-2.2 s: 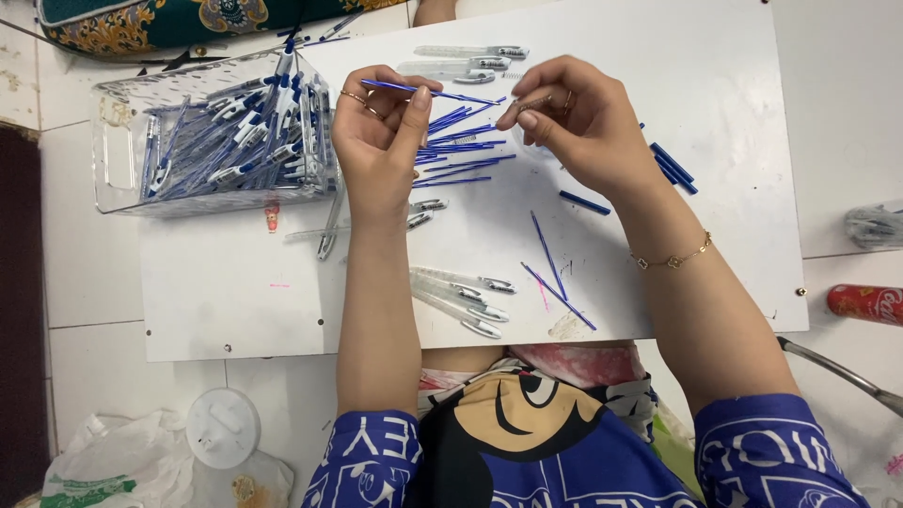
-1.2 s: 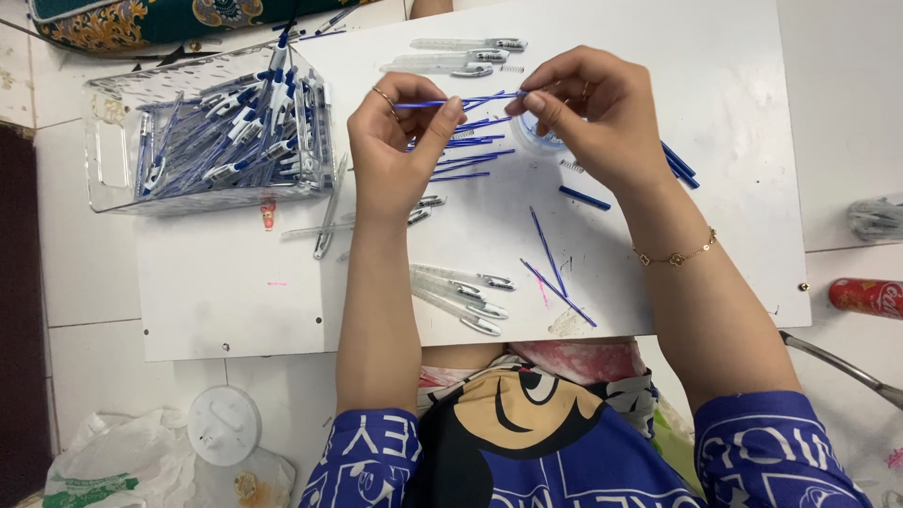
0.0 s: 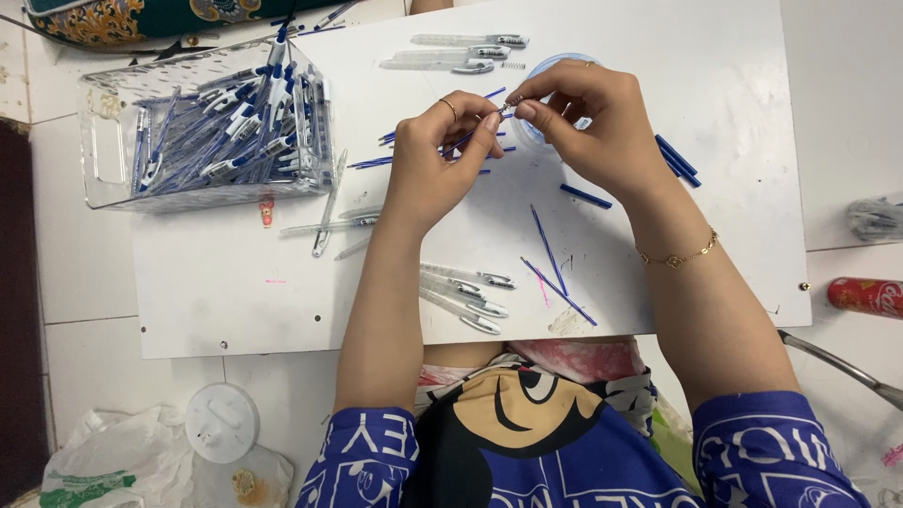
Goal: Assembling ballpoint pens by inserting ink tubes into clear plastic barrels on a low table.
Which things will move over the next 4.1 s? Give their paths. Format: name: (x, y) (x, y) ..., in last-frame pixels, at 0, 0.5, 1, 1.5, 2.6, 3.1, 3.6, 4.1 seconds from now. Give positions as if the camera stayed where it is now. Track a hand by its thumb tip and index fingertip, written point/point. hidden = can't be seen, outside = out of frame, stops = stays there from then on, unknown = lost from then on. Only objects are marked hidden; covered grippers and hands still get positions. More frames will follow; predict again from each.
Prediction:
blue ink refill: (457, 138) (458, 138) (457, 140) hidden (452, 125) (452, 116) stops
left hand: (495, 124)/(499, 118) (498, 124)/(500, 113) (495, 123)/(502, 125) (490, 117)/(498, 145) (484, 106)/(490, 118) (477, 101)/(481, 112) stops
right hand: (514, 114)/(514, 107) (526, 98)/(529, 134) (522, 107)/(524, 95) (526, 111)/(527, 96) (524, 105)/(528, 92) (522, 112)/(525, 103) stops

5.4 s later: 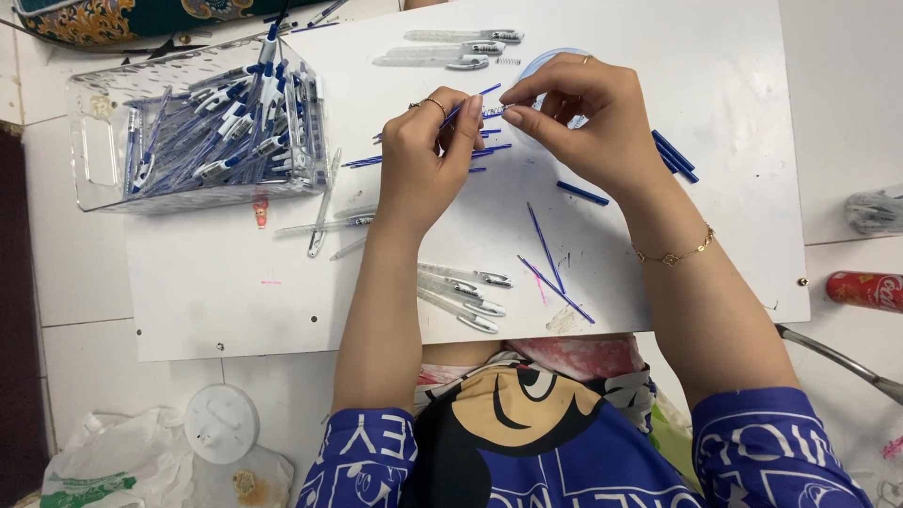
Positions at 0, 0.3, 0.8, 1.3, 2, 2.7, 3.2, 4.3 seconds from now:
blue ink refill: (451, 120) (452, 118) (477, 120) (478, 116) (481, 118) (486, 135) (489, 135) (497, 129)
small metal spring: (491, 111) (490, 112) (509, 98) (496, 111) (499, 113) (508, 123) (502, 131) (502, 128)
left hand: (482, 105)/(485, 115) (482, 105)/(485, 116) (464, 123)/(494, 124) (466, 113)/(481, 118) (468, 116)/(482, 120) (470, 134)/(485, 65) (468, 140)/(494, 78) (489, 135)/(506, 117)
right hand: (504, 118)/(508, 106) (502, 116)/(507, 109) (526, 103)/(534, 96) (531, 107)/(535, 102) (530, 110)/(533, 102) (519, 128)/(524, 119) (511, 139)/(513, 130) (511, 128)/(516, 120)

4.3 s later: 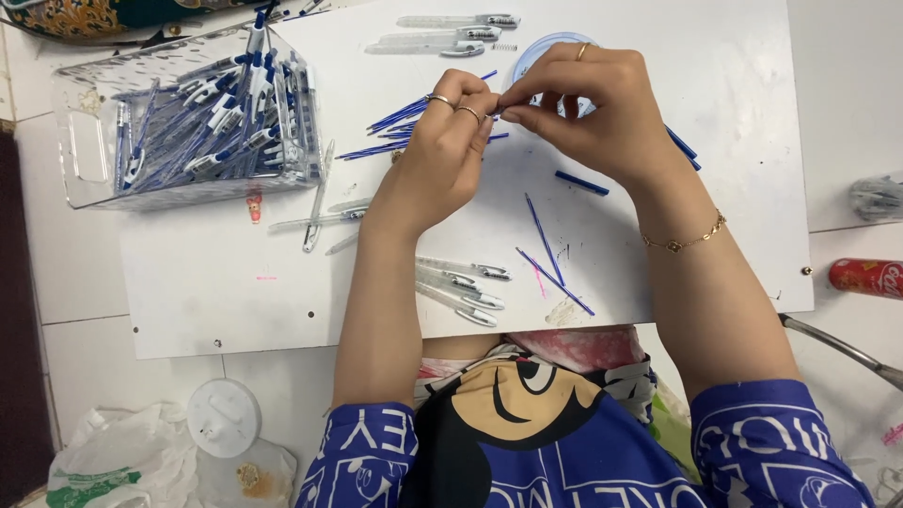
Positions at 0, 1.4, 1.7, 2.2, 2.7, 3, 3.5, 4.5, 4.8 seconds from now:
blue ink refill: (491, 117) (440, 77) (437, 70) (417, 62) stops
dark blue pen plunger tube: hidden (565, 160) (548, 86) (520, 78) stops
left hand: (483, 123)/(500, 104) (449, 81)/(441, 61) (417, 67)/(401, 48) (388, 58)/(375, 40) stops
right hand: (506, 116)/(511, 107) (572, 182)/(594, 176) (549, 98)/(548, 98) (521, 80)/(516, 69) stops

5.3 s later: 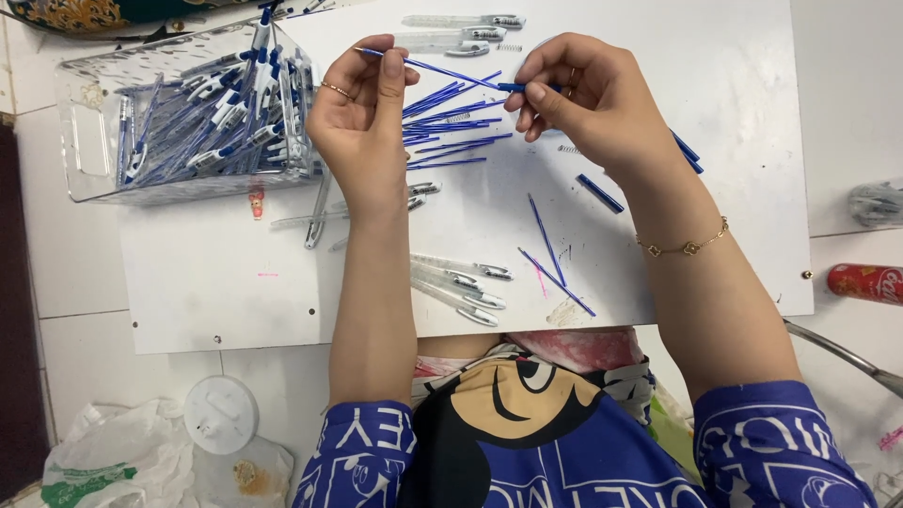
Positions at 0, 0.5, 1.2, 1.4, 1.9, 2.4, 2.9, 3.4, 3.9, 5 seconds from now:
blue ink refill: (430, 69) (461, 65) (480, 92) (476, 108) (524, 65) (528, 63) (504, 84) hidden hidden hidden
small metal spring: hidden (423, 57) (430, 110) (431, 123) (481, 77) (486, 74) hidden hidden hidden hidden
dark blue pen plunger tube: (525, 89) (530, 82) (552, 83) (575, 65) (596, 46) (601, 44) (576, 61) (558, 87) (539, 114) hidden
clear pen barrel with white clip: (409, 190) (409, 190) (420, 131) (418, 105) (422, 100) (424, 95) (446, 103) (495, 123) (495, 119) hidden
left hand: (403, 62)/(389, 43) (473, 152)/(461, 116) (445, 150)/(432, 128) (439, 106)/(434, 87) (424, 96)/(434, 79) (425, 96)/(432, 76) (448, 101)/(456, 85) (507, 114)/(511, 103) (502, 115)/(512, 104) (384, 91)/(398, 40)
right hand: (524, 93)/(520, 79) (532, 86)/(527, 71) (555, 74)/(545, 72) (575, 53)/(565, 53) (600, 27)/(589, 33) (604, 28)/(592, 32) (576, 51)/(567, 43) (533, 93)/(498, 85) (511, 142)/(512, 29) (575, 78)/(567, 75)

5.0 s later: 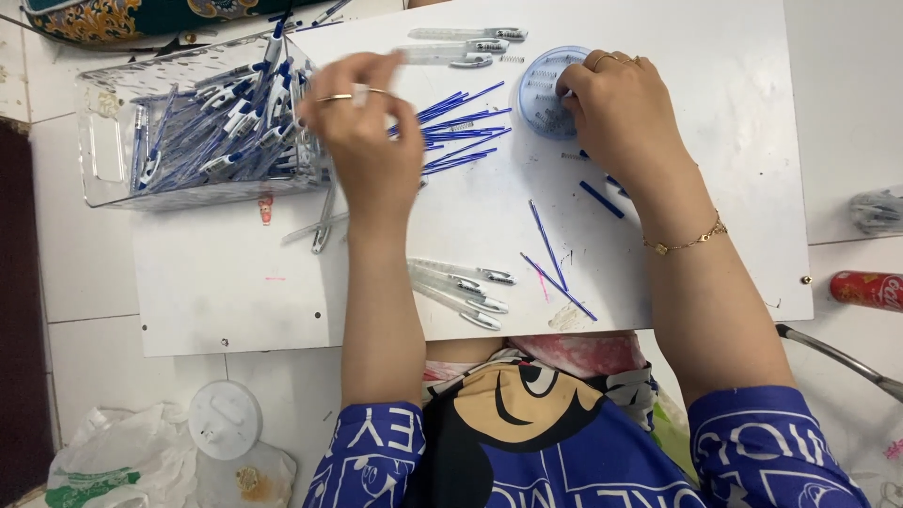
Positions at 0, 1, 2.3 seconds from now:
second blue ink refill: hidden (473, 152) (511, 75)
left hand: (389, 103)/(404, 55) (453, 119)/(457, 122) (445, 86)/(452, 80)
right hand: (574, 92)/(567, 88) (508, 142)/(504, 141) (590, 55)/(552, 63)

